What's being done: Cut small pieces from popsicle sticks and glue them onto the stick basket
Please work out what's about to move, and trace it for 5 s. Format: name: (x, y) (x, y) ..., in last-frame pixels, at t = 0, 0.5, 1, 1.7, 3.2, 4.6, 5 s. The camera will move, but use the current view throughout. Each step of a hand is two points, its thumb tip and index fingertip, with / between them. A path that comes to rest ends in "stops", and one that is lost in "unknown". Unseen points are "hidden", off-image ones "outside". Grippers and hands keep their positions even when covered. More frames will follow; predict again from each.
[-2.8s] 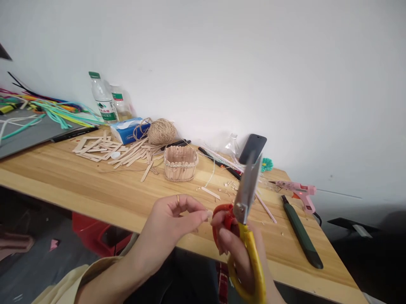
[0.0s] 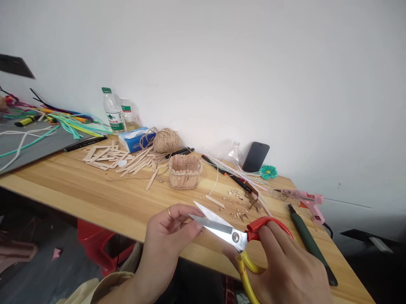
scissors with red and yellow handles: (239, 239) (246, 234) (240, 236) (239, 236) (244, 238) (226, 249) (225, 248)
right hand: (231, 245)/(253, 241) (243, 241)/(259, 244) (241, 237)/(258, 239) (240, 239)/(260, 244) (241, 246)/(262, 247) (224, 287)/(215, 266) (219, 279)/(220, 269)

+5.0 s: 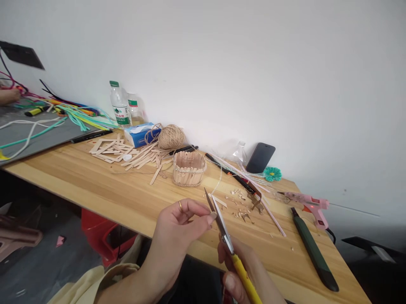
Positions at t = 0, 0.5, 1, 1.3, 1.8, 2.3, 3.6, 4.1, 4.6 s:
scissors with red and yellow handles: (230, 247) (231, 247) (237, 252) (238, 252) (255, 224) (250, 217) (230, 251) stops
small popsicle stick piece: (214, 215) (214, 216) (213, 221) (213, 222) (213, 219) (217, 224) (213, 216) stops
left hand: (213, 215)/(207, 216) (212, 216)/(207, 218) (213, 221)/(206, 223) (212, 221)/(206, 224) (213, 219)/(211, 217) (214, 222)/(217, 218) (213, 215)/(208, 216) (213, 216)/(207, 219) (213, 216)/(207, 219)
right hand: (226, 276)/(223, 266) (227, 274)/(230, 272) (232, 283)/(245, 283) (234, 282)/(248, 281) (222, 237)/(233, 243) (213, 226)/(225, 237) (227, 281)/(215, 271) (225, 277)/(228, 277) (222, 274)/(228, 274)

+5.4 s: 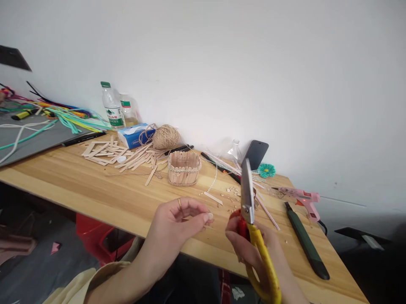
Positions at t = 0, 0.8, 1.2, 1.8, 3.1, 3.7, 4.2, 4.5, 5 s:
scissors with red and yellow handles: (249, 220) (250, 209) (250, 211) (249, 211) (229, 235) (225, 241) (223, 241) (223, 242) (226, 247)
small popsicle stick piece: (210, 216) (218, 217) (216, 218) (211, 212) (208, 212) (209, 217) (208, 218) (206, 219) (205, 222)
left hand: (211, 214)/(207, 213) (203, 210)/(208, 219) (212, 220)/(215, 217) (210, 212)/(211, 209) (209, 211)/(206, 210) (208, 219)/(203, 222) (209, 220)/(203, 222) (206, 222)/(200, 225) (206, 225)/(201, 228)
right hand: (221, 231)/(233, 241) (216, 214)/(219, 224) (212, 215)/(217, 229) (217, 218)/(215, 223) (214, 259)/(212, 249) (217, 269)/(208, 244) (212, 266)/(212, 254) (210, 266)/(215, 259) (218, 265)/(227, 264)

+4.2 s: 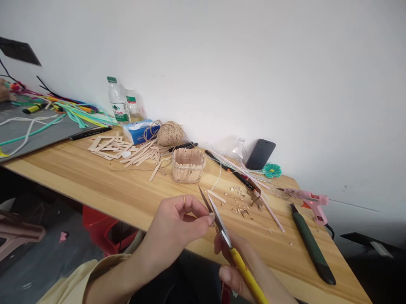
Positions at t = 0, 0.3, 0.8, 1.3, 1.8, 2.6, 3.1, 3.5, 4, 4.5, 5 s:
scissors with red and yellow handles: (227, 241) (228, 242) (230, 247) (233, 242) (234, 243) (241, 241) (232, 244) (232, 244) (233, 245) (233, 246) (236, 246)
left hand: (214, 218)/(208, 220) (210, 221)/(205, 224) (210, 224)/(205, 226) (217, 222)/(213, 219) (218, 218)/(215, 218) (213, 211)/(212, 211) (215, 214)/(211, 222) (215, 215)/(212, 222) (216, 215)/(215, 224) (216, 216)/(212, 228) (218, 217)/(213, 224)
right hand: (216, 265)/(215, 253) (214, 265)/(219, 257) (222, 264)/(231, 263) (214, 267)/(233, 264) (220, 269)/(226, 262) (236, 272)/(239, 274) (234, 274)/(220, 263) (231, 273)/(227, 264) (232, 274)/(229, 268) (231, 276)/(231, 267) (234, 277)/(236, 272)

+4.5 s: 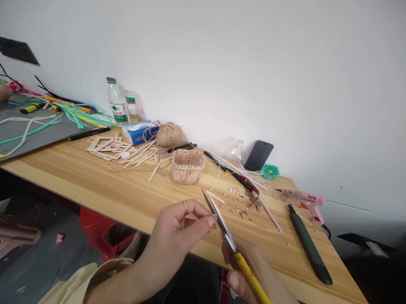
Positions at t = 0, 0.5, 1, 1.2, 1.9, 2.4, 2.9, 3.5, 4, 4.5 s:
scissors with red and yellow handles: (232, 246) (235, 246) (235, 247) (236, 248) (228, 244) (229, 241) (228, 241) (228, 239) (227, 234) (222, 208)
small popsicle stick piece: (214, 217) (215, 217) (215, 219) (214, 220) (213, 209) (215, 215) (216, 212) (216, 210) (213, 211) (183, 182)
left hand: (215, 217)/(211, 228) (217, 218)/(213, 224) (216, 218)/(211, 225) (215, 220)/(212, 226) (215, 208)/(209, 207) (215, 214)/(213, 212) (216, 210)/(213, 210) (219, 212)/(212, 210) (210, 210)/(207, 211) (185, 182)/(182, 181)
right hand: (230, 276)/(230, 267) (232, 276)/(235, 272) (232, 279)/(233, 273) (221, 276)/(243, 275) (228, 275)/(214, 263) (223, 268)/(216, 258) (223, 269)/(213, 253) (223, 266)/(222, 258) (214, 251)/(231, 258) (229, 213)/(226, 208)

